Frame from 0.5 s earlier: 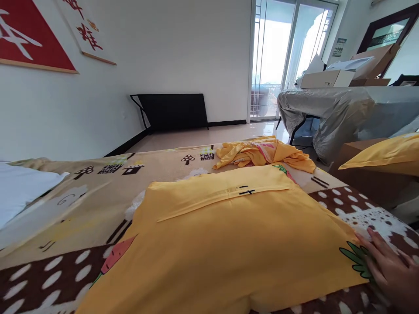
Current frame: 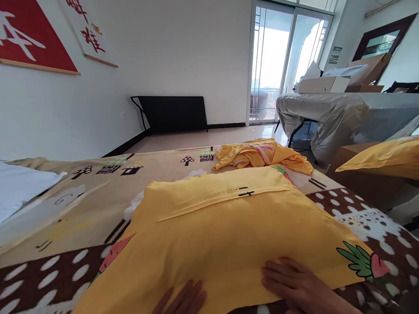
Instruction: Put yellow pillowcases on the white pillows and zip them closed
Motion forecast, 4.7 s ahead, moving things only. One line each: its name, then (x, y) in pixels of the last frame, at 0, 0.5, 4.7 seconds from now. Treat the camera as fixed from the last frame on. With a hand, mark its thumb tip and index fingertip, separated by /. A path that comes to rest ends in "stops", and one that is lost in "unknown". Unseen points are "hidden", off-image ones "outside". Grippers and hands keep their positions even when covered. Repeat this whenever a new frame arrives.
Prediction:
right hand: outside/(259, 282) (310, 222)/(301, 220) (293, 197)/(283, 185)

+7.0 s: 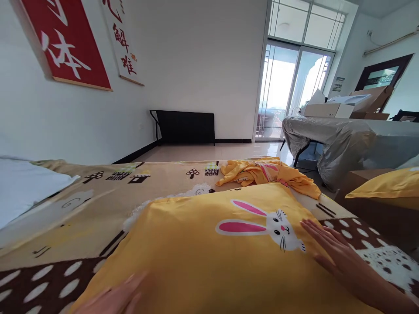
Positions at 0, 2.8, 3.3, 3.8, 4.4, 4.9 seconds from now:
pillow in yellow bunny pillowcase: (226, 253) (230, 240) (229, 247) (226, 250) stops
left hand: (146, 275)/(159, 246) (185, 194)/(191, 189) (228, 201)/(224, 203) (173, 212)/(175, 212) (216, 202)/(219, 198) (168, 223)/(171, 218)
right hand: (314, 255)/(303, 226) (264, 183)/(261, 183) (232, 198)/(234, 203) (265, 191)/(263, 193) (241, 198)/(239, 197) (279, 205)/(275, 199)

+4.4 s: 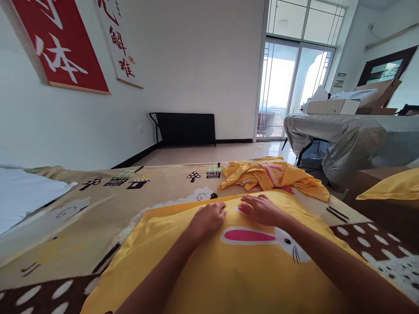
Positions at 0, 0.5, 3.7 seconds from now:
left hand: (218, 210)/(222, 205) (166, 235)/(170, 228) (146, 290)/(155, 249)
right hand: (245, 204)/(243, 203) (287, 211)/(281, 204) (327, 266)/(317, 232)

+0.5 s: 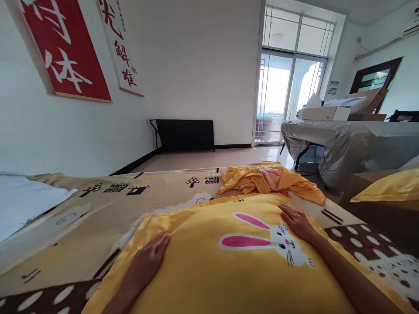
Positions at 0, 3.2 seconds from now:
left hand: (168, 237)/(171, 232) (151, 286)/(159, 248)
right hand: (283, 214)/(279, 207) (320, 264)/(311, 232)

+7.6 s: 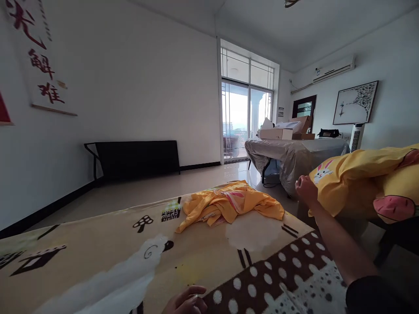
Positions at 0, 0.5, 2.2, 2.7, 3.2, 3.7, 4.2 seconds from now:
empty yellow pillowcase: (223, 205) (221, 210) (194, 306) (209, 302) (213, 303) (224, 293) (221, 297)
right hand: (297, 184)/(298, 183) (237, 222)/(232, 213) (227, 248)/(224, 248) (243, 228)/(244, 223) (243, 236)/(240, 231) (266, 222)/(262, 214) (255, 224)/(256, 225)

